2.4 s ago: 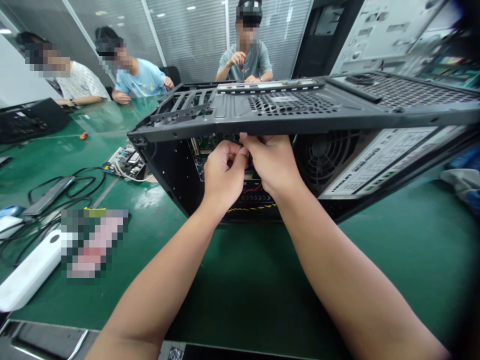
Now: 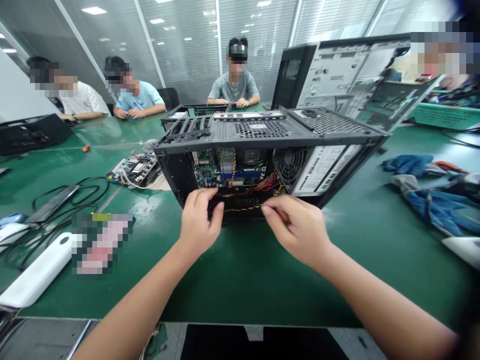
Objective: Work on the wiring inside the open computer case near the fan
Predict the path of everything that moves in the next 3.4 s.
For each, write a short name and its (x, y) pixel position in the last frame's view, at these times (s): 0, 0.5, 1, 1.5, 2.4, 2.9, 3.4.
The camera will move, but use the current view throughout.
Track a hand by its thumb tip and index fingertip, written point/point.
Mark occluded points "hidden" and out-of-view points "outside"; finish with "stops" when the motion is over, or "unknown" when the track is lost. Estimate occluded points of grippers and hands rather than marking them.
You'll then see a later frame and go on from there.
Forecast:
black computer case with motherboard: (259, 163) (259, 167) (215, 175) (207, 155) (208, 139) (208, 137) (201, 137)
silver computer case with black front: (345, 82) (345, 82) (345, 82) (345, 82) (345, 82) (345, 82) (355, 95)
left hand: (219, 205)/(217, 192) (189, 203)/(192, 202) (163, 214)/(162, 208) (163, 189)/(161, 185) (172, 164)/(170, 160) (182, 167)/(164, 157) (289, 154)/(279, 136)
right hand: (267, 210)/(266, 209) (303, 213)/(312, 202) unknown

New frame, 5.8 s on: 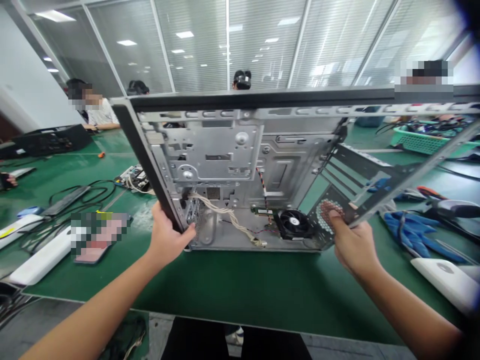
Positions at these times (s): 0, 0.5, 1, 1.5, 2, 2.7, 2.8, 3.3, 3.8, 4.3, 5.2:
silver computer case with black front: (259, 175) (242, 173) (243, 169) (242, 165) (232, 157) stops
white cable bundle with connectors: (227, 214) (227, 214) (227, 214) (227, 214) (227, 214) (227, 214) (227, 214) (227, 214) (208, 199) (211, 194) (211, 185)
thin dark fan wire: (261, 232) (261, 232) (261, 232) (261, 232) (261, 232) (237, 215) (236, 214) (238, 216) (231, 218) (233, 218) (237, 220)
left hand: (193, 224)/(170, 200) (180, 226)/(149, 201) (179, 221)/(167, 211) (183, 214)/(170, 203) (186, 215)/(160, 205) (225, 215)/(223, 218) (224, 214)/(222, 216) (223, 222)/(229, 208) (219, 221)/(219, 215) (213, 204)/(213, 205) (225, 220)/(223, 223)

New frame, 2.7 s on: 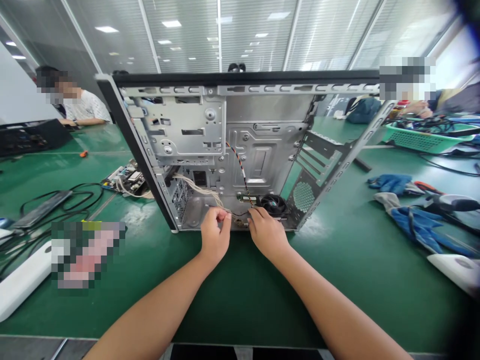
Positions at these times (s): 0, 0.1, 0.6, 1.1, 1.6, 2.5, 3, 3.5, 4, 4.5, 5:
white cable bundle with connectors: (210, 194) (210, 194) (210, 194) (208, 198) (213, 192) (211, 183) stops
thin dark fan wire: (240, 214) (238, 213) (240, 214) (232, 217) (235, 217) (240, 219) (243, 223) (241, 215) (243, 214) (241, 218) (242, 227)
left hand: (228, 214)/(225, 218) (226, 213)/(224, 216) (225, 222)/(230, 207) (220, 220)/(219, 215) (214, 203)/(213, 205) (227, 219)/(225, 222) (237, 229)/(231, 237) (232, 222)/(226, 234) (234, 225)/(229, 235) (233, 221)/(236, 226) (235, 227)/(236, 223)
right hand: (251, 219)/(247, 211) (250, 220)/(245, 211) (255, 223)/(250, 212) (238, 223)/(235, 218) (228, 237)/(233, 215) (242, 216)/(250, 226) (252, 218)/(249, 214) (272, 217)/(266, 198) (265, 212)/(264, 197) (246, 230)/(242, 216) (241, 232)/(237, 233)

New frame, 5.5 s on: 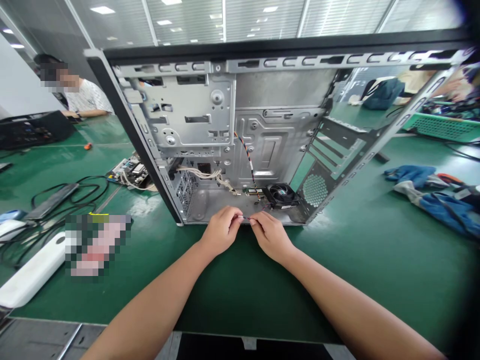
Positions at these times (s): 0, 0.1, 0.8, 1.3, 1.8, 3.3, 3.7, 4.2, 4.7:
thin dark fan wire: (247, 218) (247, 220) (254, 217) (258, 218) stops
left hand: (240, 218)/(241, 219) (241, 220)/(242, 220) (243, 225)/(240, 232) (246, 227)/(243, 233) (242, 228)/(241, 235) (244, 227)/(242, 235) stops
right hand: (253, 220)/(249, 225) (251, 222)/(249, 228) (250, 227)/(249, 236) (250, 230)/(253, 240) (249, 233)/(251, 243) (252, 232)/(254, 241) (251, 234)/(249, 242) (253, 232)/(253, 241) (253, 234)/(253, 242)

